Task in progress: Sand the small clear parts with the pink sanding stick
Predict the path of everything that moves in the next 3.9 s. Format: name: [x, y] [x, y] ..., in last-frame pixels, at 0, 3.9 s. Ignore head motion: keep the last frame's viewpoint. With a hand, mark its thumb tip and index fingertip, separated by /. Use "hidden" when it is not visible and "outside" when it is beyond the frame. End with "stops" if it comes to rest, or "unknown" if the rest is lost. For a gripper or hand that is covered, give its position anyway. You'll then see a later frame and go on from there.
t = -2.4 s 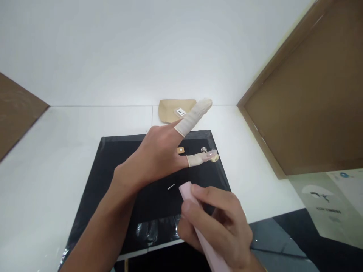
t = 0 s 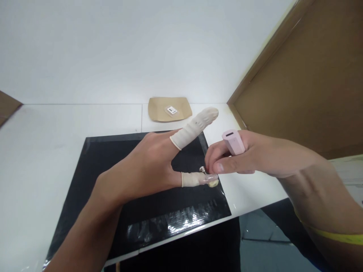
pink sanding stick: [236, 145] [190, 90]
left hand: [207, 180]/[211, 110] [133, 90]/[121, 56]
right hand: [209, 176]/[210, 177] [194, 70]/[174, 100]

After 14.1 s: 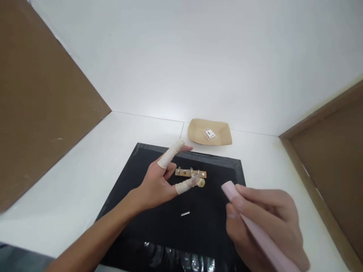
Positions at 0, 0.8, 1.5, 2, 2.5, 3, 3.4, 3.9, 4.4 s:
pink sanding stick: [258, 230] [226, 205] [225, 192] [226, 189] [242, 184] [237, 183] [242, 185] [238, 186] [235, 187]
left hand: [194, 179]/[190, 142] [187, 192]/[176, 163] [181, 186]/[168, 158] [180, 184]/[169, 156] [178, 181]/[170, 156] [178, 181]/[169, 157] [178, 180]/[171, 160] [177, 181]/[171, 162] [179, 180]/[174, 161]
right hand: [219, 208]/[216, 200] [213, 196]/[214, 188] [225, 201]/[219, 182] [240, 192]/[223, 178] [271, 184]/[234, 169] [266, 194]/[226, 176] [234, 200]/[232, 177] [230, 208]/[226, 179] [225, 207]/[224, 178]

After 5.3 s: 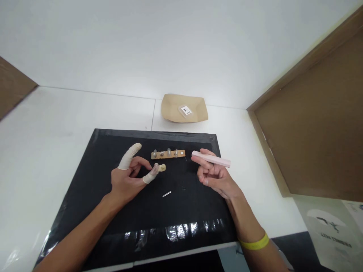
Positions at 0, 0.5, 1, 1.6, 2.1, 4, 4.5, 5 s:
pink sanding stick: [210, 159] [211, 158] [209, 166] [207, 167] [206, 165] outside [173, 210] [157, 238]
left hand: [155, 163]/[145, 142] [154, 163]/[145, 143] [153, 165]/[144, 144] [157, 170]/[144, 145] [164, 178]/[155, 151] [131, 148]/[122, 137] [137, 152]/[134, 144] [143, 157]/[142, 150]
right hand: [201, 181]/[202, 150] [209, 174]/[202, 152] [211, 160]/[198, 159] [209, 160]/[203, 166] [214, 156]/[207, 161] unknown

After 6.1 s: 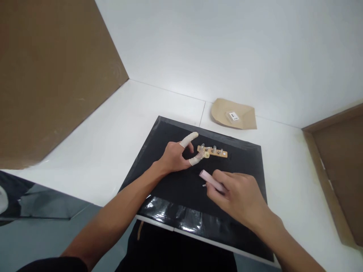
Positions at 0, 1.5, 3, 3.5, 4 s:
pink sanding stick: [216, 184] [214, 174] [201, 255] [241, 167] [197, 254]
right hand: [217, 178]/[226, 189] [214, 182]/[215, 184] [215, 233]/[223, 235] [223, 186]/[221, 184] [217, 229]/[217, 231]

